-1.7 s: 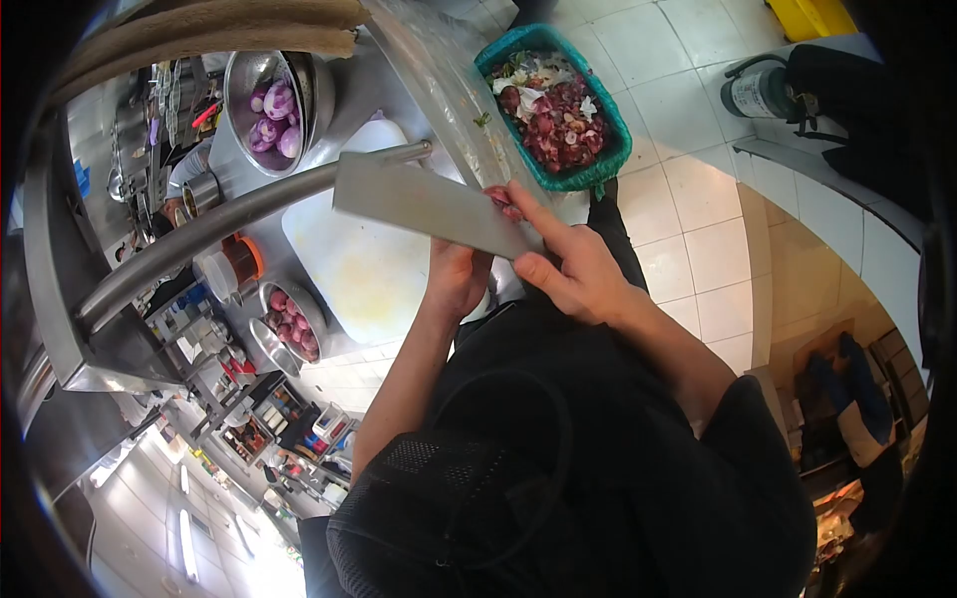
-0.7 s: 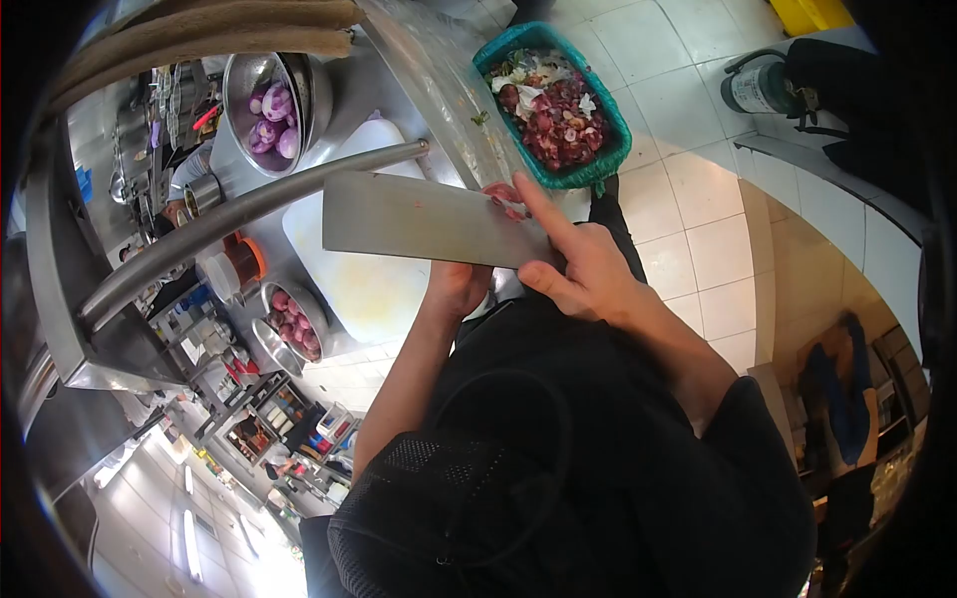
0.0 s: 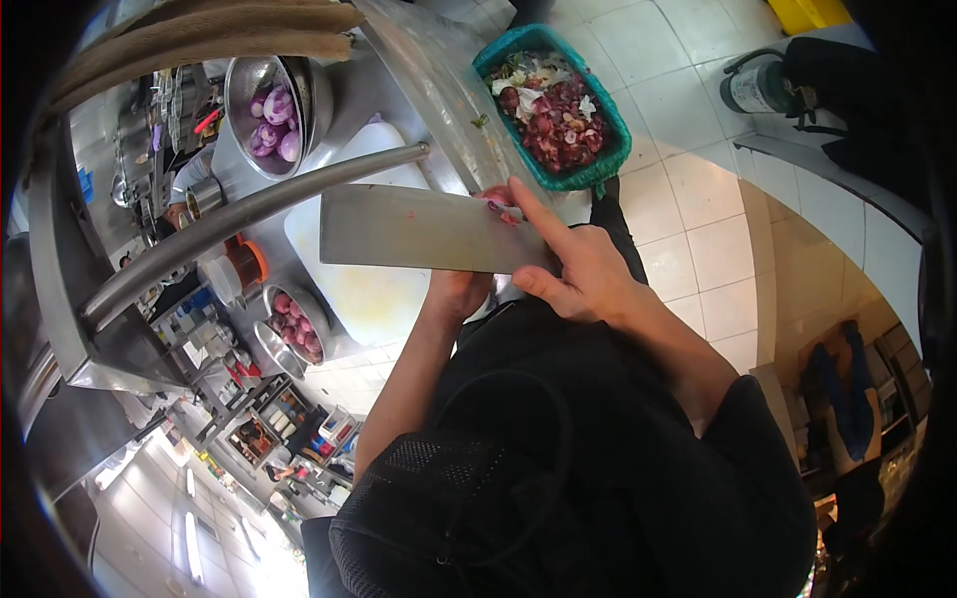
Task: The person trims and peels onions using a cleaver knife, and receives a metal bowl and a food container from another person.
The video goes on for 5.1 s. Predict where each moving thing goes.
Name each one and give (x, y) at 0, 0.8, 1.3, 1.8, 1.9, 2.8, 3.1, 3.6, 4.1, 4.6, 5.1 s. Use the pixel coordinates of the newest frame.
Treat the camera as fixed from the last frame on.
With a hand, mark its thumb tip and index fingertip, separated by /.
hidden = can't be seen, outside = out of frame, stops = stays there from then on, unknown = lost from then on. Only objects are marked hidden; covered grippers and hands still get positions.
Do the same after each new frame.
steel cleaver: (437, 232) (483, 157) (433, 239) (502, 200) (513, 191) (414, 263) (378, 271) (421, 215) (483, 141) (458, 151) (434, 215)
red onion: (498, 202) (493, 216) (489, 204) (483, 221) (477, 230) (408, 283) (434, 245) (472, 193) (480, 189) (480, 199) (485, 182)
left hand: (474, 219)/(499, 191) (485, 218)/(497, 188) (486, 227)/(491, 186) (489, 236)/(475, 198) (480, 241)/(470, 202) (416, 301)/(402, 255) (448, 279)/(434, 233) (483, 215)/(454, 172) (503, 200)/(470, 162) (478, 212)/(468, 162) (487, 204)/(467, 164)
right hand: (513, 277)/(522, 178) (547, 201)/(542, 162) (507, 281)/(520, 177) (531, 225)/(510, 197) (538, 210)/(510, 213) (442, 318)/(442, 272) (423, 326)/(444, 262) (471, 265)/(501, 185) (526, 174)/(513, 159) (523, 186)/(527, 135) (495, 244)/(511, 155)

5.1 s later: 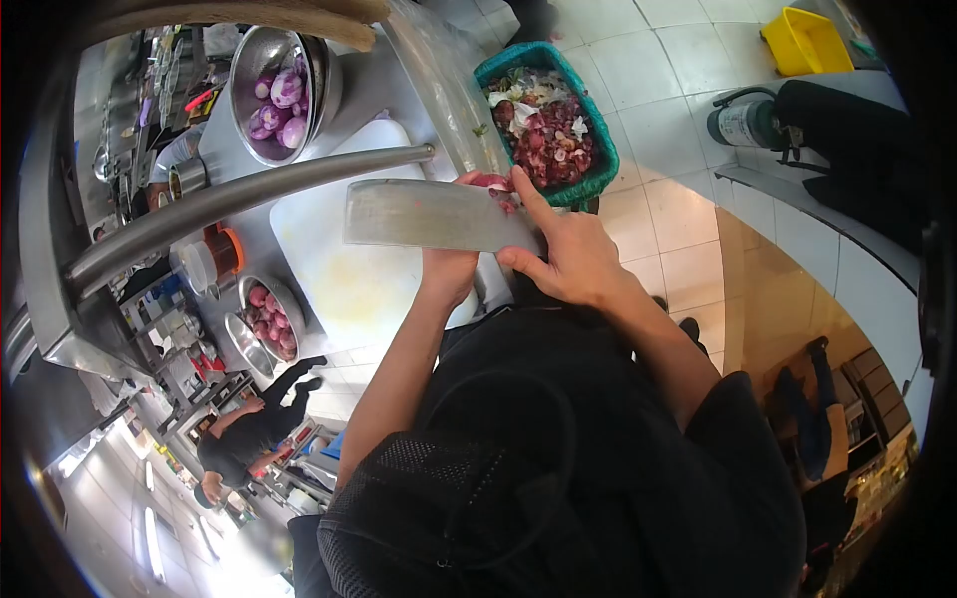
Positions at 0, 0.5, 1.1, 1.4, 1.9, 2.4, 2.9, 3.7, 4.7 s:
steel cleaver: (444, 217) (480, 157) (443, 224) (519, 129) (440, 225) (516, 135) (445, 216) (510, 150) (485, 160)
red onion: (493, 190) (491, 201) (494, 193) (491, 216) (494, 199) (493, 217) (495, 197) (491, 212) (489, 217)
left hand: (495, 211)/(477, 170) (497, 212)/(480, 173) (494, 210)/(476, 170) (490, 222)/(486, 183) (484, 214)/(481, 179) (488, 224)/(487, 185) (489, 214)/(484, 182) (485, 213)/(491, 185) (482, 220)/(492, 192)
right hand: (503, 250)/(524, 167) (536, 208)/(539, 163) (500, 265)/(522, 169) (556, 180)/(538, 167) (503, 264)/(520, 172) (555, 177)/(535, 171) (504, 258)/(528, 169) (552, 199)/(546, 162) (535, 222)/(541, 188)

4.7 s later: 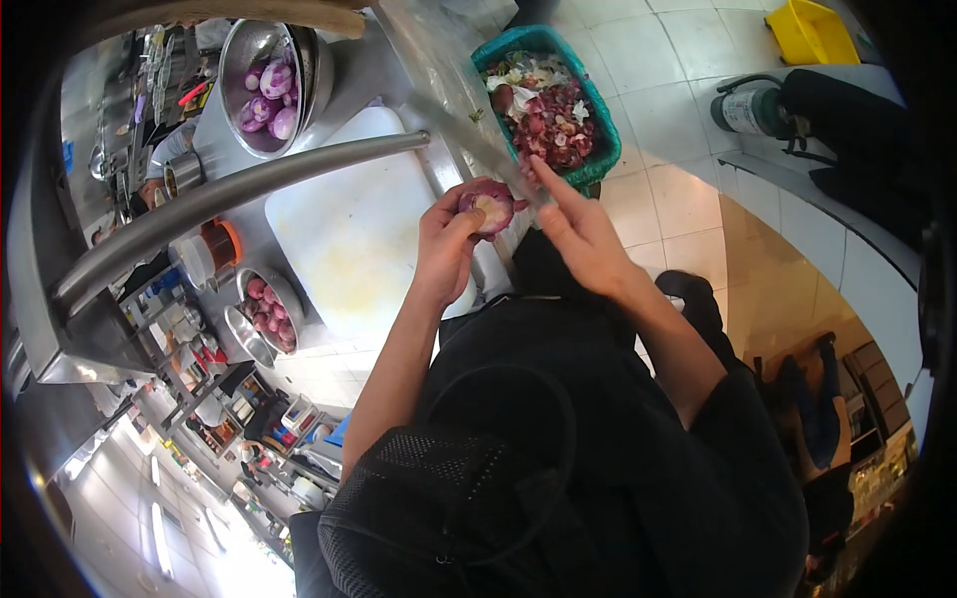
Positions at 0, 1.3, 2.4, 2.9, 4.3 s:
steel cleaver: (481, 147) (433, 210) (440, 203) (527, 129) (439, 189)
red onion: (486, 206) (487, 189) (492, 191) (491, 212) (456, 225)
left hand: (479, 210)/(489, 180) (472, 206)/(467, 175) (459, 210)/(459, 182) (467, 205)/(487, 179) (457, 226)/(455, 195)
right hand: (534, 211)/(540, 176) (495, 252)/(514, 167) (509, 251)/(523, 168) (565, 160)/(531, 160) (500, 243)/(505, 182)

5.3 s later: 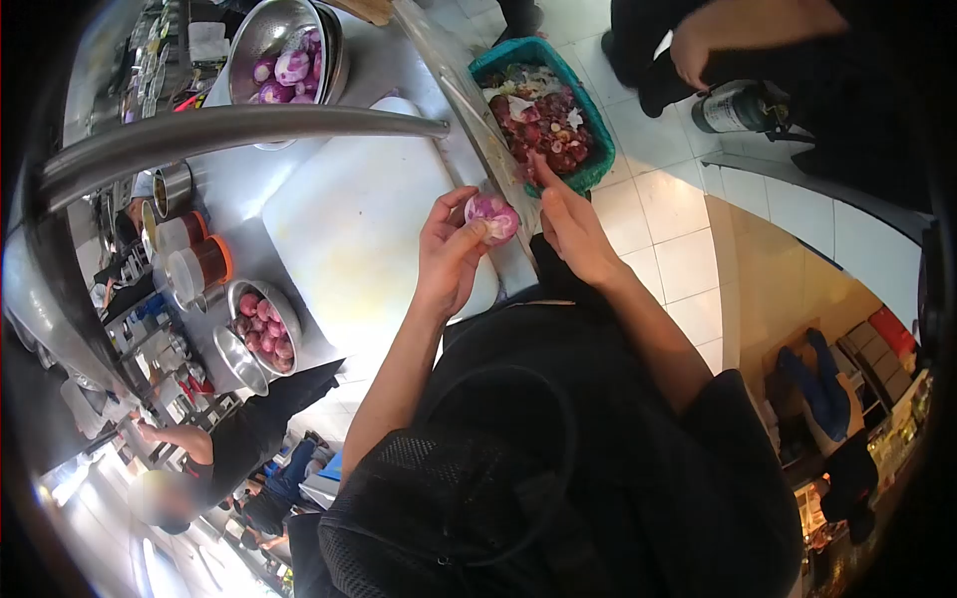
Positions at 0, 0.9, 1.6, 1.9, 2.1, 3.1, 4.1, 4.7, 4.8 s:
steel cleaver: (496, 144) (514, 156) (469, 153) (467, 164) (460, 156) (474, 212) (525, 130) (527, 124) (522, 131)
red onion: (492, 218) (513, 191) (516, 161) (510, 159) (505, 162) (525, 190) (495, 224) (217, 146) hidden
left hand: (480, 216)/(477, 181) (510, 189)/(498, 168) (464, 152)/(504, 144) (478, 150)/(503, 148) (500, 168)/(500, 150) (519, 207)/(513, 170) (516, 237)/(480, 192) (225, 113)/(207, 114) (192, 114)/(190, 109)
right hand: (540, 188)/(538, 161) (565, 185)/(537, 165) (548, 196)/(549, 129) (538, 205)/(540, 134) (531, 197)/(522, 143) (546, 254)/(557, 161) (580, 186)/(597, 124) (575, 190)/(594, 137) (568, 200)/(593, 147)

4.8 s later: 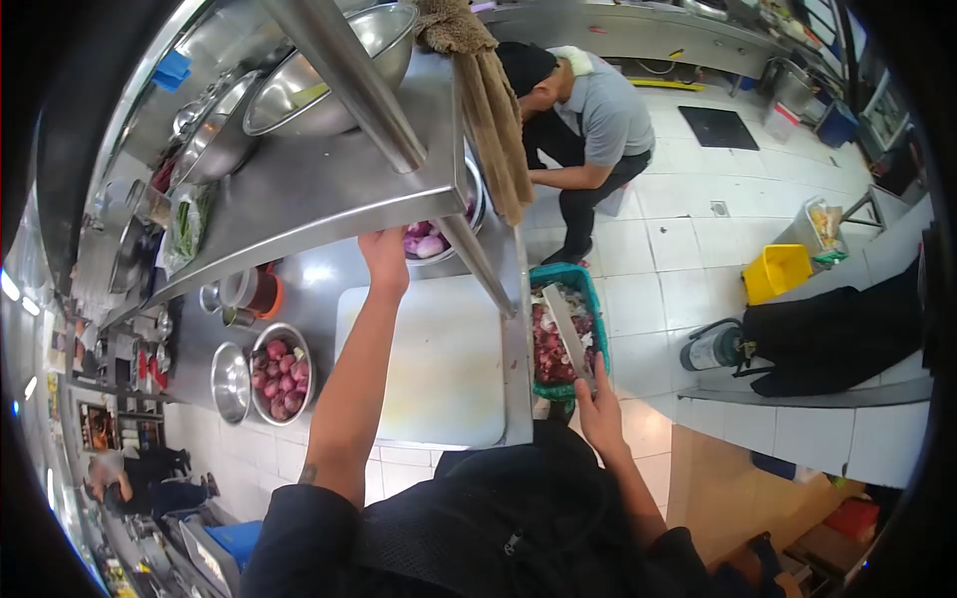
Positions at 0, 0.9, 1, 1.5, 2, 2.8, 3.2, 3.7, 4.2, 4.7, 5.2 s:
steel cleaver: (567, 332) (526, 345) (526, 344) (525, 344) (490, 352) (468, 381) (472, 375) (521, 368) (582, 335) (547, 354) (517, 364)
dark red onion: hidden hidden hidden hidden hidden hidden (249, 349) (445, 396) (442, 368) (442, 368) (440, 379)
left hand: (403, 203)/(398, 196) (536, 343)/(532, 356) (537, 344)/(533, 358) (536, 345)/(532, 359) (505, 364)/(501, 377) (265, 359)/(253, 350) (256, 347)/(241, 338) (451, 407)/(445, 383) (527, 387)/(533, 348) (447, 378)/(436, 357) (454, 384)/(442, 361)
right hand: (580, 380)/(603, 354) (565, 341)/(581, 319) (550, 347)/(567, 317) (566, 350)/(574, 335) (571, 366)/(575, 366) (479, 427)/(485, 412) (480, 421)/(489, 416) (515, 427)/(521, 411) (566, 392)/(573, 384) (548, 402)/(557, 393) (524, 414)/(528, 393)

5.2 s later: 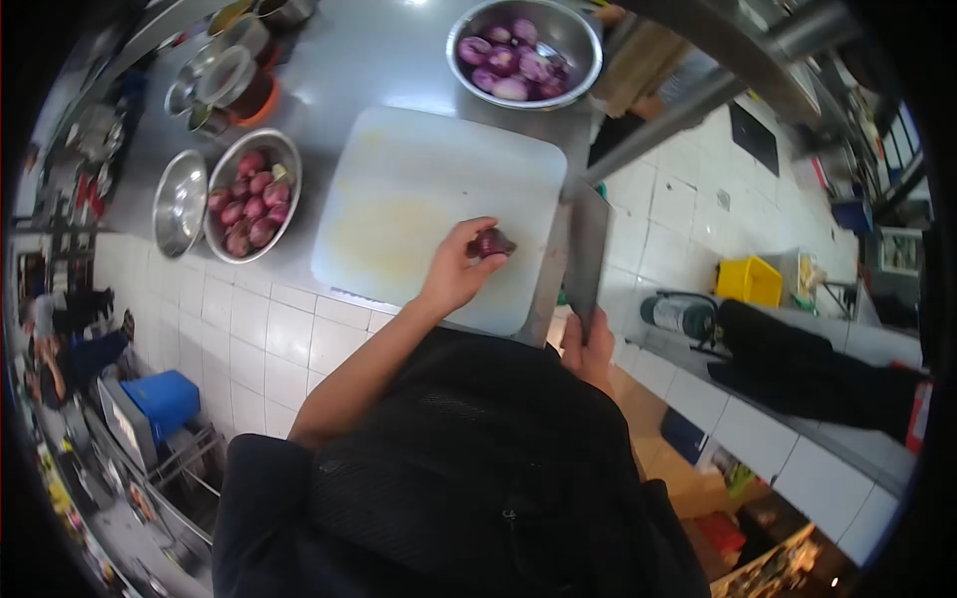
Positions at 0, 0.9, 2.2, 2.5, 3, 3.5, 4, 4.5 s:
steel cleaver: (585, 257) (512, 242) (513, 253) (487, 213) (545, 210) (532, 235) (533, 245) (511, 204)
dark red onion: (490, 244) (484, 260) (482, 259) (475, 261) (455, 248) (495, 246) stops
left hand: (505, 256)/(499, 224) (488, 263)/(485, 243) (486, 267)/(486, 243) (475, 270)/(480, 247) (461, 254)/(462, 231) (506, 252)/(497, 228) (511, 258)/(500, 231) (510, 260)/(498, 230)
right hand: (575, 314)/(585, 294) (524, 305)/(529, 289) (530, 312)/(534, 307) (498, 273)/(509, 258) (566, 276)/(577, 256) (545, 300)/(552, 284) (547, 312)/(553, 300) (518, 268)/(527, 249)

